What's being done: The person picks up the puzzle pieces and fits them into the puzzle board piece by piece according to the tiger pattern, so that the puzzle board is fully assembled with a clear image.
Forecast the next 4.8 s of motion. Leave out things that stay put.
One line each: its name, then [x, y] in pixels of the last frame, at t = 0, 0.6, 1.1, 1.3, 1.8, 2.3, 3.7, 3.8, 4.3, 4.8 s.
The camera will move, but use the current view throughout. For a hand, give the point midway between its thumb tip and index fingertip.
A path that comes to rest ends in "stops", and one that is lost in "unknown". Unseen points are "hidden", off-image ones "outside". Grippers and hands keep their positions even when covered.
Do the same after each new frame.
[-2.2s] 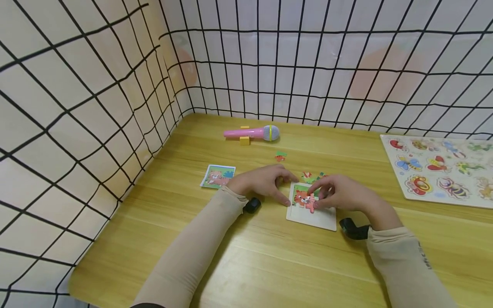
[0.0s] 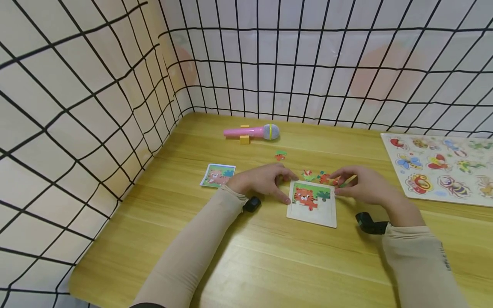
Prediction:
orange striped tiger back puzzle piece: [324, 178] [324, 178] [324, 178] [324, 178] [326, 178] [325, 178] [324, 204] stops
right hand: [334, 186] [341, 187] [332, 178] [329, 175] [328, 178] [328, 175] [329, 202] [329, 203] [327, 203] [324, 204]

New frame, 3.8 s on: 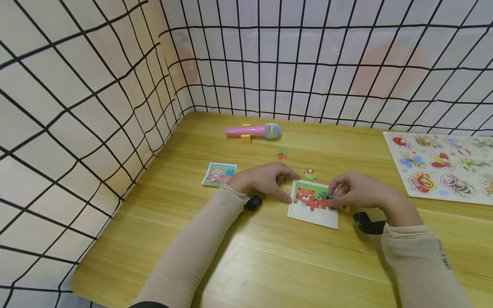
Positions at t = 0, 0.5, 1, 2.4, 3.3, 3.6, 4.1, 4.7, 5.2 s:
green and orange corner puzzle piece: [282, 154] [282, 154] [282, 154] [282, 154] [282, 154] [282, 159] [279, 164] [278, 170] [282, 179]
left hand: [298, 190] [299, 190] [299, 190] [299, 189] [289, 167] [286, 168] [286, 168] [286, 174] [288, 180]

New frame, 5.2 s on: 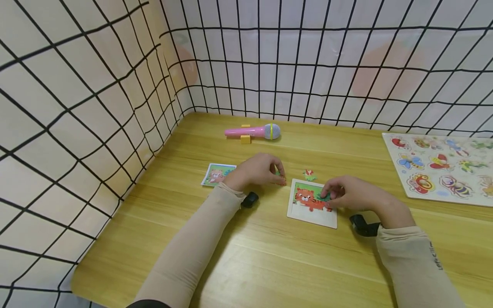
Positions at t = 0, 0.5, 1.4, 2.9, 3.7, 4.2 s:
green and orange corner puzzle piece: [281, 180] [282, 183] [303, 199] [313, 210] [325, 216] [326, 215]
left hand: [287, 181] [283, 183] [305, 199] [312, 209] [323, 216] [330, 216]

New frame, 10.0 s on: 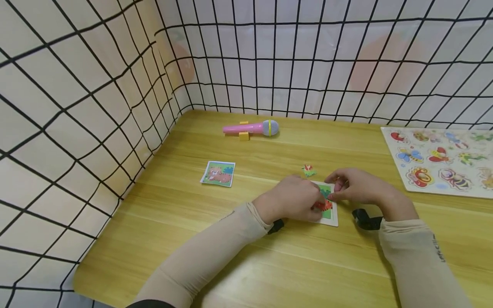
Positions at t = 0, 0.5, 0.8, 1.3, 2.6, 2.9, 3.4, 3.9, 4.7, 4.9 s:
left hand: [318, 210] [319, 211] [318, 213] [321, 217] [329, 212] [329, 214] [327, 216] [328, 212] [308, 194] [302, 191]
right hand: [329, 190] [329, 191] [328, 190] [328, 190] [329, 190] [328, 191] [329, 191] [328, 191] [330, 187] [336, 179]

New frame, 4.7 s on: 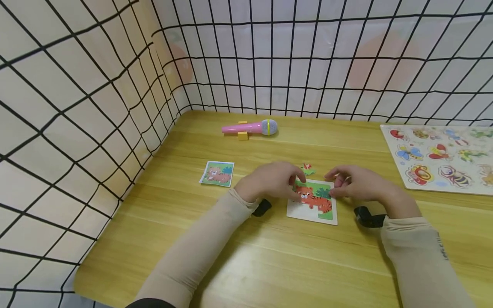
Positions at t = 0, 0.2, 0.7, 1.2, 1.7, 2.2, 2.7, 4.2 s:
green and orange edge puzzle piece: hidden [338, 175] [339, 181] [340, 180] [343, 175] [326, 190] [311, 207] [311, 211]
left hand: [307, 194] [301, 191] stops
right hand: [329, 186] [335, 178] [340, 181] [341, 182] [340, 174] [328, 191] [315, 208] [317, 210]

